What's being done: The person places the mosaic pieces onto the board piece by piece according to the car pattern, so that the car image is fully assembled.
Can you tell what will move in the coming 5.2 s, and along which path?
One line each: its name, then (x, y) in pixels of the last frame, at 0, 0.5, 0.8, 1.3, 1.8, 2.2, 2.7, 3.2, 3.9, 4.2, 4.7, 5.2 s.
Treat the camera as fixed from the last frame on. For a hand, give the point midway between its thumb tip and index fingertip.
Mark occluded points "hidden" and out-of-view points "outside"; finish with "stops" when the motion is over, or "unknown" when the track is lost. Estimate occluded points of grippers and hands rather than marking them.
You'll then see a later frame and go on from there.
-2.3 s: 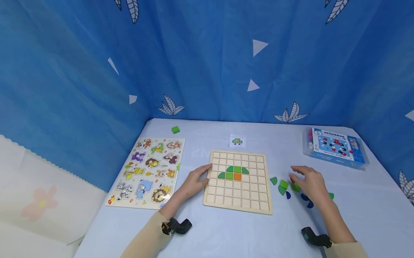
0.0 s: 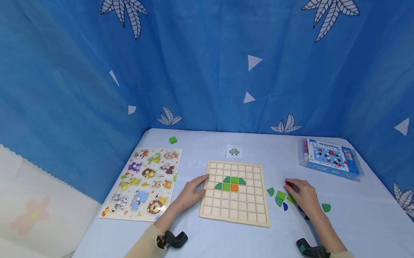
red quarter-circle piece: (289, 183) (290, 183) (291, 183) (287, 179) (257, 179) (245, 185) (242, 187) stops
dark green quarter-circle piece: (271, 191) (271, 191) (271, 191) (271, 191) (271, 191) (271, 191) (271, 191) (271, 191) (270, 189) (270, 189) (253, 187) (250, 188)
right hand: (287, 185) (289, 185) (290, 185) (286, 180) (256, 179) (241, 187) (239, 188) (257, 185) (272, 191) (270, 189) (252, 189) (247, 190)

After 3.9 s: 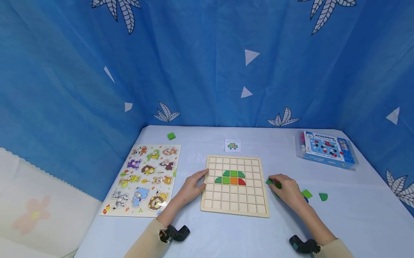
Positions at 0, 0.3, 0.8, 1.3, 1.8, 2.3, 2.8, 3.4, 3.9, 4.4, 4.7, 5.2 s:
dark green quarter-circle piece: (269, 182) (269, 181) (252, 181) stops
dark green quarter-circle piece: (278, 193) (278, 193) (278, 193) (278, 193) (278, 193) (278, 193) (277, 192) (275, 190) (231, 185) (217, 187) stops
right hand: (271, 183) (268, 182) (251, 182) (247, 184) (247, 184) (267, 174) (278, 194) (275, 191) (230, 186) (215, 190) stops

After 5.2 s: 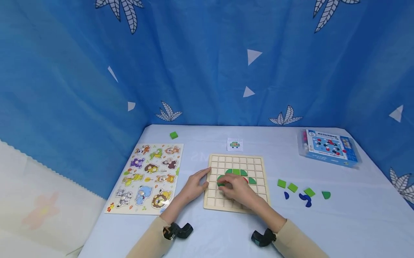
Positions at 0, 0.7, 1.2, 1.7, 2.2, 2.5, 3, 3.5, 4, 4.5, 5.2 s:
light green square piece: (281, 183) (281, 183) (281, 183) (281, 183) (255, 176) (232, 181) (228, 185) stops
right hand: (219, 186) (283, 178) (282, 186) (284, 185) (257, 177) (234, 183) (227, 187) (227, 187) (260, 177) (296, 185) (295, 187)

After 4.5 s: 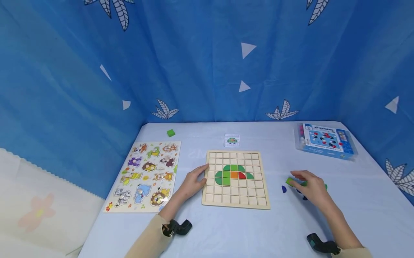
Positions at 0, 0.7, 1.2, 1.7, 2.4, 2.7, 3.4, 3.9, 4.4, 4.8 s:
light green square piece: (290, 181) (289, 180) (254, 174) (236, 181) stops
right hand: (293, 179) (292, 182) (256, 175) (236, 183) (235, 183) (259, 177) (309, 187) (313, 188) (311, 185) (311, 185)

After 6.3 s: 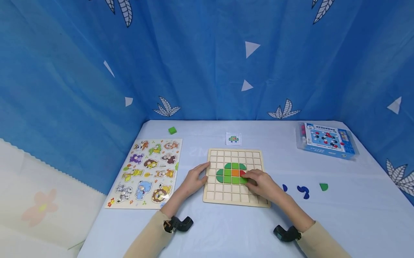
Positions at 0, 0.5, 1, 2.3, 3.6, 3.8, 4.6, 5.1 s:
dark green quarter-circle piece: (323, 186) (324, 186) (324, 186) (268, 174) (252, 181) stops
right hand: (244, 182) (299, 167) (328, 189) (266, 176) (254, 179) (275, 173) (284, 189) (284, 190)

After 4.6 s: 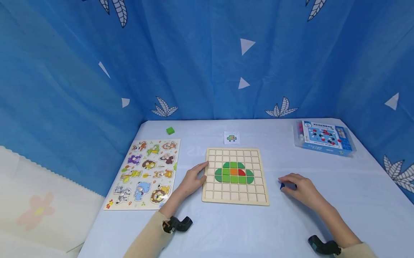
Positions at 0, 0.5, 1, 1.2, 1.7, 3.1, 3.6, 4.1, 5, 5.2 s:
dark blue semicircle piece: (282, 186) (281, 186) (242, 182) (229, 187) stops
dark blue semicircle piece: (298, 186) (298, 186) (298, 186) (298, 186) (298, 186) (297, 185) (292, 181) (288, 180) stops
right hand: (283, 187) (282, 188) (242, 184) (227, 189) (224, 190) (300, 188) (295, 183) (288, 182) stops

